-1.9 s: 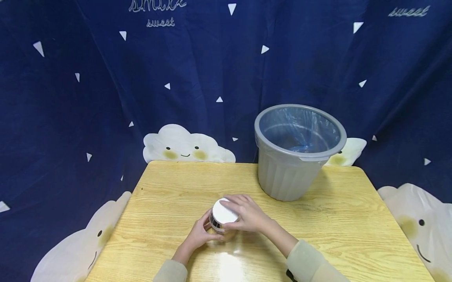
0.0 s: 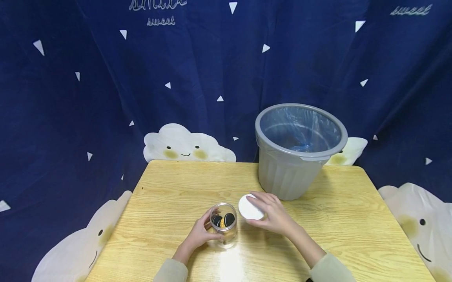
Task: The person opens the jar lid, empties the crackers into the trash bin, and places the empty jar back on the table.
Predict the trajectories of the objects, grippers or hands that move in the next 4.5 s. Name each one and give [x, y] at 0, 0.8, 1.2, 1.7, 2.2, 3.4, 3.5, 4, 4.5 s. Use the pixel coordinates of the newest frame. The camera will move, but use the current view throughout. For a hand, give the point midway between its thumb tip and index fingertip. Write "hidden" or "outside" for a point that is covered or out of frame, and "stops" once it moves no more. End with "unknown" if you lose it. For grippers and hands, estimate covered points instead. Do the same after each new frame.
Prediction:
white round jar lid: [251, 207] [267, 207] [275, 208] [283, 210] [290, 215] [301, 221] [302, 222] [302, 224] [302, 226]
right hand: [249, 209] [264, 208] [272, 209] [279, 211] [287, 215] [299, 220] [299, 221] [300, 223] [300, 225]

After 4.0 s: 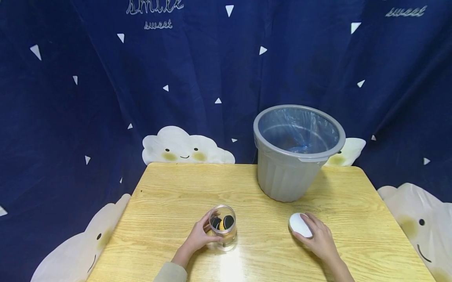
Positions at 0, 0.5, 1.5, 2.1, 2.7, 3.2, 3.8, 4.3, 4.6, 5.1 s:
right hand: [299, 224] [299, 227] [298, 228] [297, 229] [302, 218] [314, 198] [331, 173] [343, 158] [347, 150] [350, 137]

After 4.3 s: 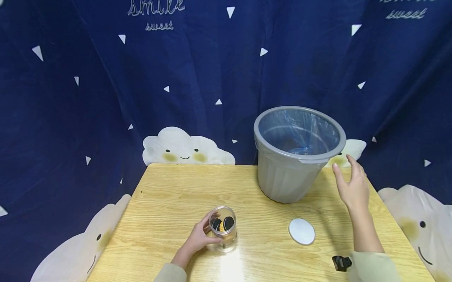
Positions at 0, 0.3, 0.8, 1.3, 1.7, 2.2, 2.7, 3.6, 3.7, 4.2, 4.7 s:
right hand: [343, 160] [348, 152] [350, 139] [349, 129] [344, 125] [339, 123] [337, 129] [338, 130] unknown

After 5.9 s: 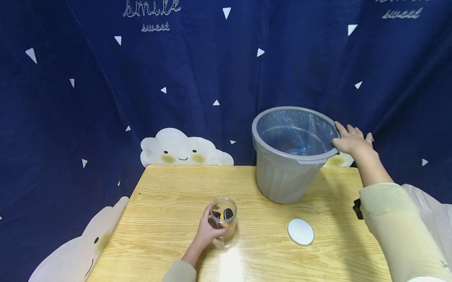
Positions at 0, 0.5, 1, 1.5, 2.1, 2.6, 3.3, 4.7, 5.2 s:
clear plastic jar: [222, 218] [221, 205] [222, 190] [223, 177] [225, 160] [228, 152] [231, 142] [242, 122] [246, 118]
black and orange sandwich crackers: [222, 216] [221, 205] [220, 193] [221, 180] [223, 164] [226, 158] [228, 147] [237, 127] [242, 124]
left hand: [225, 215] [224, 203] [224, 189] [225, 177] [227, 161] [230, 152] [233, 142] [244, 123] [249, 119]

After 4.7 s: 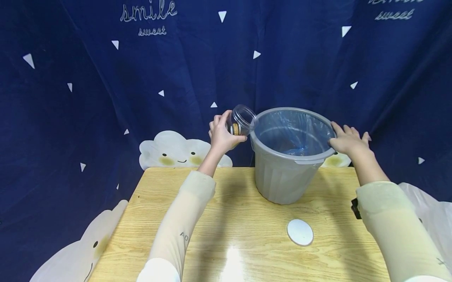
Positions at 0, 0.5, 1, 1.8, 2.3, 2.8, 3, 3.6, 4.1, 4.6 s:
clear plastic jar: [239, 123] [243, 120] [246, 118] [249, 117] [251, 118] [253, 118] [254, 118] [256, 119] stops
black and orange sandwich crackers: [234, 128] [239, 125] [244, 123] [249, 122] [253, 123] [256, 123] [257, 123] [259, 123] [261, 124] [262, 126]
left hand: [241, 124] [246, 120] [251, 119] [255, 117] [259, 117] [260, 118] [261, 118] [262, 119] stops

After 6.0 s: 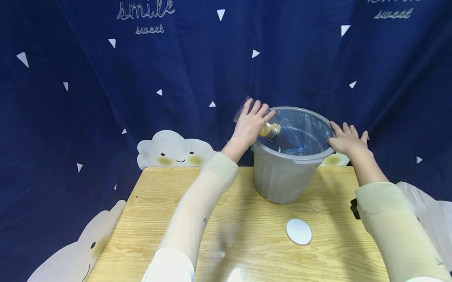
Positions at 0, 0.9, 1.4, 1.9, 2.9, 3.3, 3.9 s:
clear plastic jar: [259, 120] [259, 119] [258, 118] [257, 119] [250, 131] [243, 139] [238, 149]
left hand: [267, 118] [267, 118] [265, 117] [262, 117] [255, 132] [249, 140] [244, 151]

